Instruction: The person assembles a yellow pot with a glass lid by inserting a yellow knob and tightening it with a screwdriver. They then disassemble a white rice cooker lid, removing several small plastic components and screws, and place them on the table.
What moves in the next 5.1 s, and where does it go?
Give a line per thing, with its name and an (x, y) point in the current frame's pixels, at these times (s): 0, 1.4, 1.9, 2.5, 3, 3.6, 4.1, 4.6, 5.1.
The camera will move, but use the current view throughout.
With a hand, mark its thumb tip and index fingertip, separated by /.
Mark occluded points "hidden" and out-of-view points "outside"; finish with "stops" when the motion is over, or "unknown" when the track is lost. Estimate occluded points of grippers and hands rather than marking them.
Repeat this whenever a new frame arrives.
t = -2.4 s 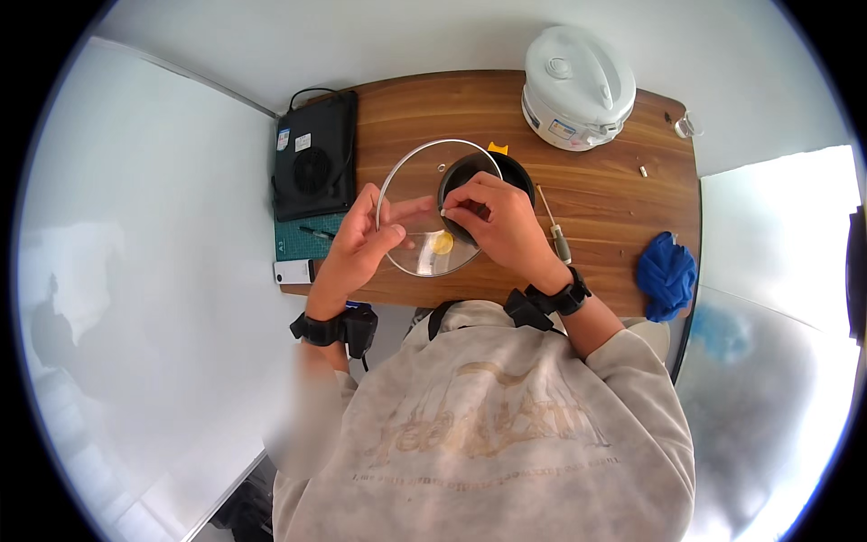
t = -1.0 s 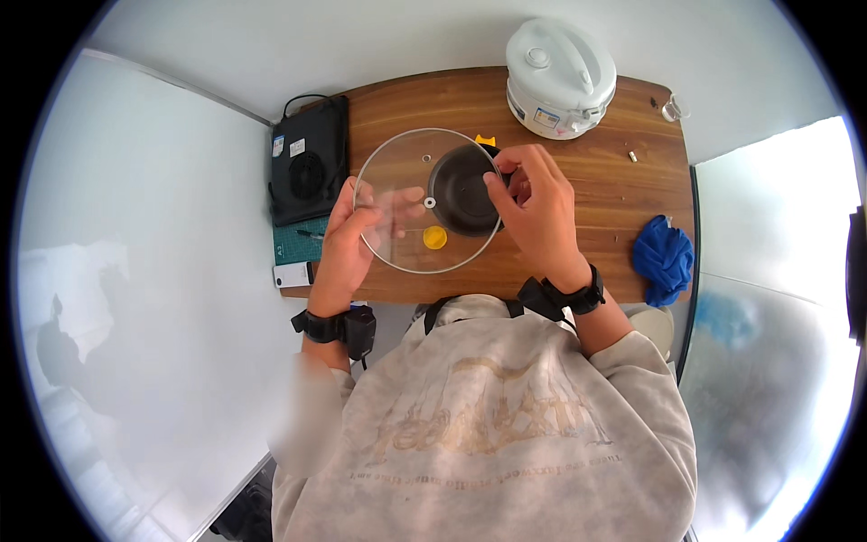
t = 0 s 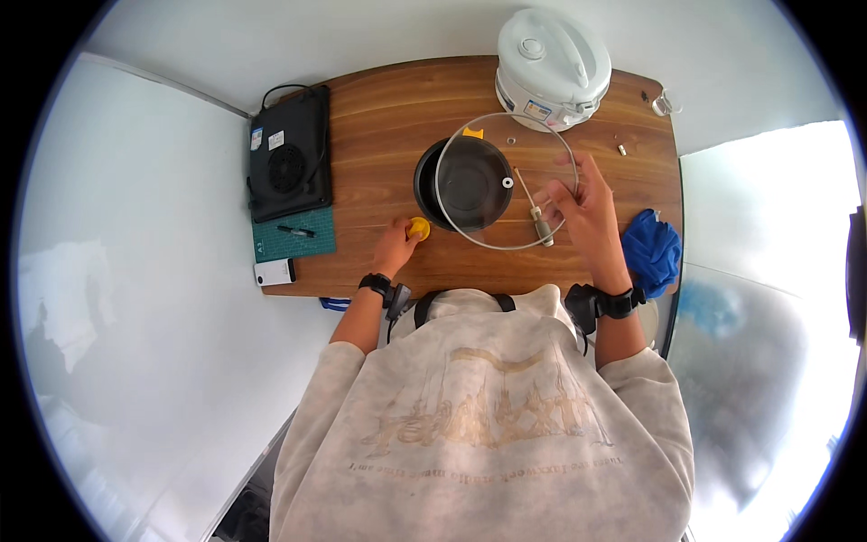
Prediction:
round glass pot lid: (507, 182) (434, 238) (439, 226) (439, 225) (440, 226) (440, 229) (430, 232) (362, 224) (346, 241)
yellow lid knob: (419, 229) (438, 240) (442, 227) (439, 225) (440, 226) (441, 229) (430, 232) (362, 224) (347, 241)
small white washer: (508, 183) (438, 243) (442, 228) (441, 227) (443, 227) (442, 230) (430, 233) (361, 224) (346, 241)
left hand: (418, 232)/(410, 224) (431, 233)/(446, 207) (351, 193)/(438, 193) (390, 230)/(434, 193) (391, 229)/(436, 192) (392, 234)/(439, 198) (374, 231)/(428, 202) (310, 241)/(356, 199) (298, 262)/(338, 217)
right hand: (552, 185)/(554, 162) (489, 214)/(480, 182) (490, 205)/(486, 173) (487, 202)/(479, 171) (485, 201)/(478, 171) (486, 204)/(477, 174) (471, 203)/(466, 168) (475, 163)/(469, 162) (455, 181)/(455, 181)

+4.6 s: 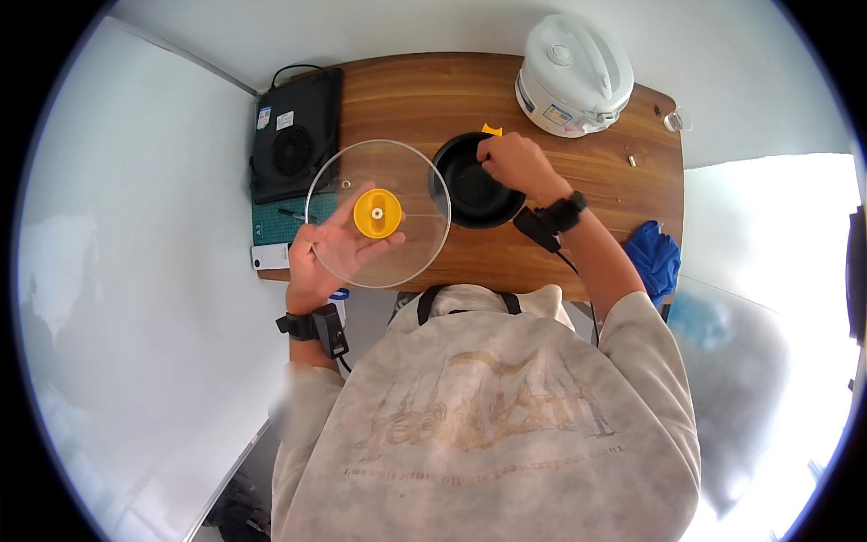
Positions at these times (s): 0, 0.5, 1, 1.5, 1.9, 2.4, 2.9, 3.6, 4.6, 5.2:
round glass pot lid: (378, 214) (359, 231) (336, 221) (323, 217) (332, 217) (339, 215) (353, 213) (350, 222) (361, 216) (397, 219)
yellow lid knob: (378, 214) (359, 231) (336, 223) (323, 217) (332, 217) (336, 216) (349, 214) (348, 222) (358, 217) (391, 220)
small metal screw: hidden hidden hidden hidden (330, 213) (339, 216) (355, 212) hidden hidden hidden
small white washer: (377, 214) (359, 231) (336, 223) (323, 217) (333, 216) (338, 217) (352, 214) hidden hidden hidden
left hand: (324, 228)/(372, 188) (308, 249)/(351, 205) (285, 238)/(334, 197) (277, 227)/(326, 189) (291, 221)/(343, 187) (300, 215)/(343, 184) (322, 220)/(355, 184) (320, 225)/(360, 190) (321, 216)/(366, 188) (357, 212)/(401, 192)
right hand: (491, 161)/(485, 159) (466, 177)/(465, 176) (478, 180)/(478, 176) (482, 173)/(488, 168) (344, 220)/(335, 207) (351, 220)/(354, 217) (379, 224)/(370, 218) (357, 219)/(360, 210) (363, 224)/(365, 217) (403, 226)/(410, 218)

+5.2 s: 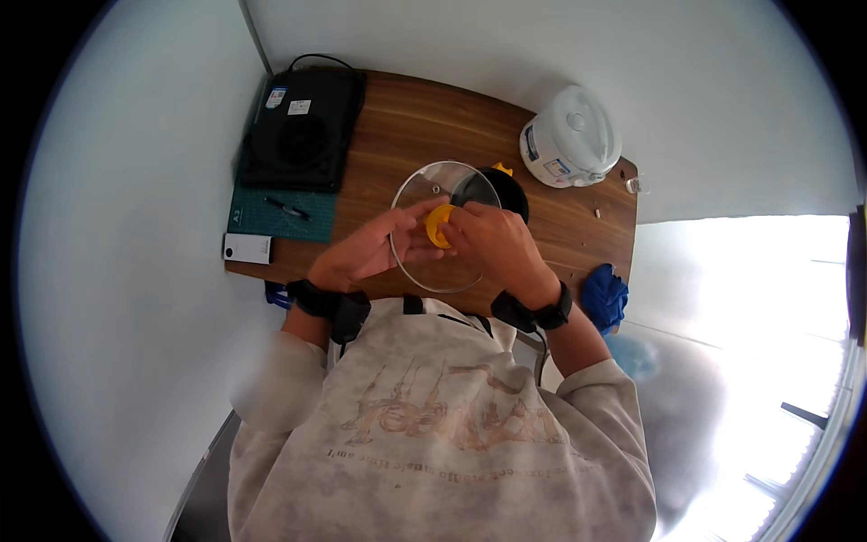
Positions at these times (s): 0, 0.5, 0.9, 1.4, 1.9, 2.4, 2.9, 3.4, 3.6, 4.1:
round glass pot lid: (446, 226) (483, 227) (502, 229) (513, 235) (500, 222) (500, 222) (513, 224) stops
yellow lid knob: (440, 226) (479, 226) (498, 228) (508, 234) (499, 223) (499, 222) (512, 224) stops
gray-handled screwdriver: hidden hidden hidden (546, 243) (546, 243) (558, 237) (669, 260) (680, 264) stops
small white washer: hidden hidden hidden hidden (500, 224) (500, 222) (513, 225) stops
left hand: (414, 211)/(449, 203) (458, 220)/(486, 207) (479, 223)/(501, 207) (496, 232)/(513, 215) (480, 219)/(492, 198) (482, 216)/(487, 195) (497, 212)/(502, 196) (495, 220)/(507, 198) stops
right hand: (452, 233)/(458, 227) (488, 240)/(491, 233) (508, 241)/(510, 225) (512, 241)/(516, 245) (526, 255)/(538, 254) (533, 246)/(537, 244) (589, 272)/(595, 255) stops

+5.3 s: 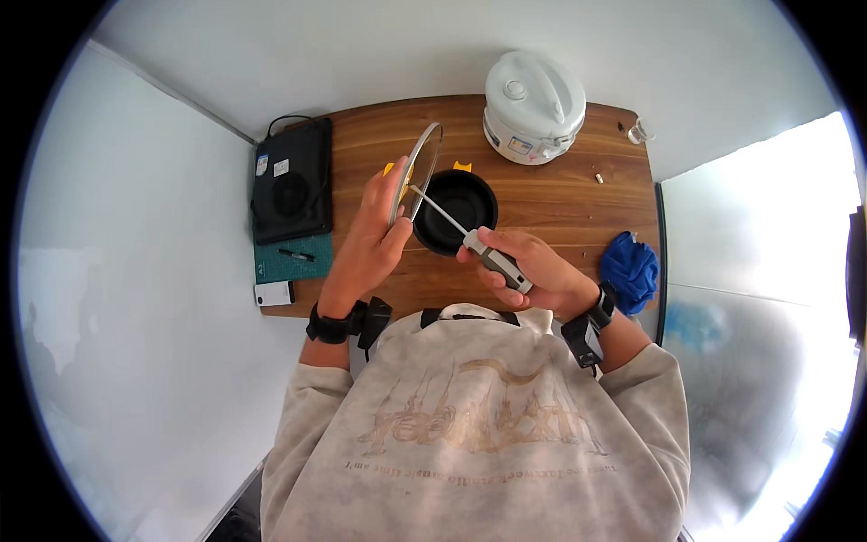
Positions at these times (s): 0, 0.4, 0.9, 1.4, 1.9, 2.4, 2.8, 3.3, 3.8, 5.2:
round glass pot lid: (416, 180) (401, 193) (407, 200) (407, 203) (407, 189) (402, 174) (387, 182) (397, 201) (401, 204) (408, 215)
yellow lid knob: (402, 180) (398, 193) (405, 198) (406, 202) (400, 188) (391, 173) (384, 182) (395, 201) (398, 203) (405, 213)
gray-handled screwdriver: (470, 237) (484, 233) (491, 215) (493, 219) (481, 230) (463, 235) (474, 226) (482, 217) (484, 220) (485, 231)
small metal screw: (410, 187) (402, 193) (411, 202) (411, 203) (408, 189) (399, 175) (388, 182) (400, 202) (404, 207) (409, 216)
small white washer: hidden (401, 193) (408, 200) (410, 203) (405, 189) (403, 194) (401, 197) (399, 202) (402, 204) (408, 215)
left hand: (401, 216)/(404, 166) (368, 206)/(390, 169) (370, 211)/(397, 173) (373, 218)/(401, 177) (395, 219)/(397, 166) (389, 212)/(387, 156) (359, 201)/(373, 159) (361, 210)/(388, 175) (364, 212)/(391, 178) (374, 224)/(404, 188)
right hand: (485, 230)/(466, 263) (499, 244)/(494, 226) (517, 225)/(508, 193) (518, 225)/(509, 193) (490, 238)/(491, 219) (477, 227)/(460, 245) (483, 235)/(480, 225) (507, 223)/(497, 198) (511, 224)/(496, 200) (526, 227)/(497, 205)

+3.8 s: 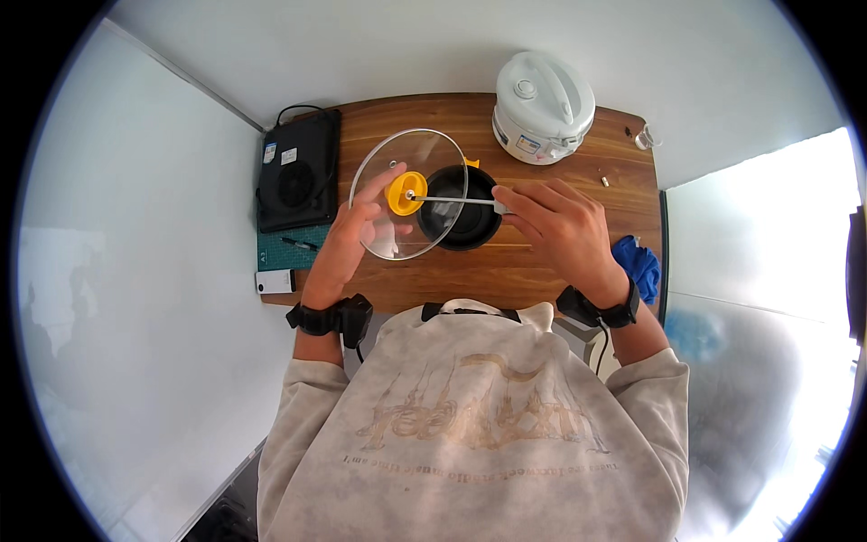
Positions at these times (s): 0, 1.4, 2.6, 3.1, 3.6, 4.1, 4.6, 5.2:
gray-handled screwdriver: (494, 203) (496, 208) (479, 225) (494, 213) (496, 212) (484, 226) (482, 228) (495, 209)
right hand: (518, 218)/(504, 193) (531, 222)/(505, 198) (487, 236)/(481, 233) (512, 229)/(502, 207) (529, 225)/(505, 202) (493, 241)/(495, 226) (490, 243)/(487, 225) (525, 224)/(501, 199)

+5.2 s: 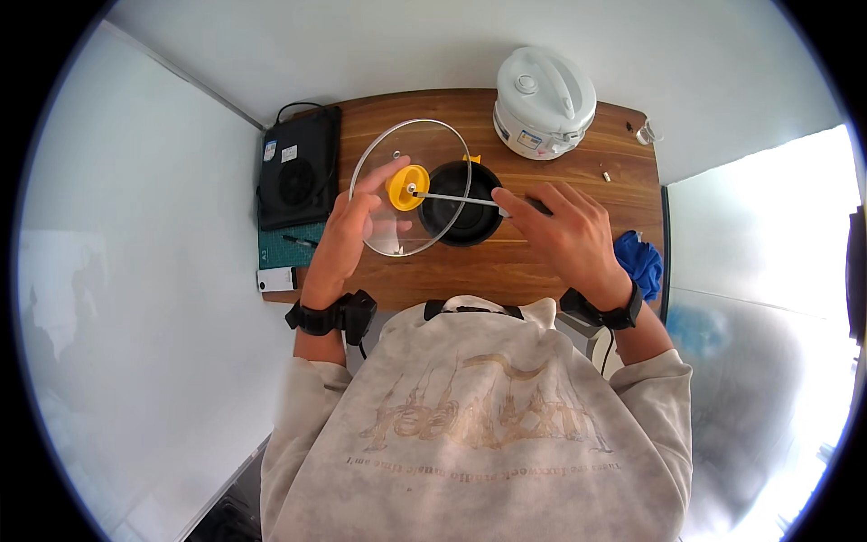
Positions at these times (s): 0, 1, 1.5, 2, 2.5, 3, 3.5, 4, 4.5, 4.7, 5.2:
round glass pot lid: (410, 187) (427, 217) (418, 207) (405, 180) (405, 177) (399, 191) (405, 198) (408, 198) (410, 197) (411, 198) (420, 211)
yellow lid knob: (409, 187) (422, 214) (414, 205) (398, 179) (400, 176) (398, 191) (403, 198) (408, 198) (409, 197) (409, 198) (416, 209)
gray-handled screwdriver: (497, 205) (501, 213) (496, 225) (468, 228) (471, 233) (494, 212) (491, 217) stops
small metal screw: (413, 190) (427, 218) (418, 208) (405, 180) (405, 177) (400, 192) (406, 200) (411, 200) (413, 200) (413, 199) (420, 211)
small white washer: (412, 188) (426, 217) (417, 207) (402, 179) (404, 176) (400, 192) (406, 198) (409, 199) (411, 199) (412, 198) (418, 210)
left hand: (373, 191)/(403, 161) (393, 218)/(429, 189) (388, 216)/(420, 182) (380, 202)/(398, 160) (382, 201)/(391, 154) (355, 197)/(389, 165) (361, 202)/(397, 170) (363, 201)/(399, 168) (366, 200)/(403, 169) (368, 202)/(403, 169) (381, 221)/(417, 182)
right hand: (527, 219)/(503, 195) (540, 222)/(510, 201) (509, 240)/(501, 215) (467, 238)/(466, 239) (482, 222)/(463, 247) (507, 231)/(497, 206) (509, 236)/(495, 213) (520, 235)/(502, 214) (521, 234)/(503, 213) (525, 235)/(504, 214) (532, 233)/(511, 214)

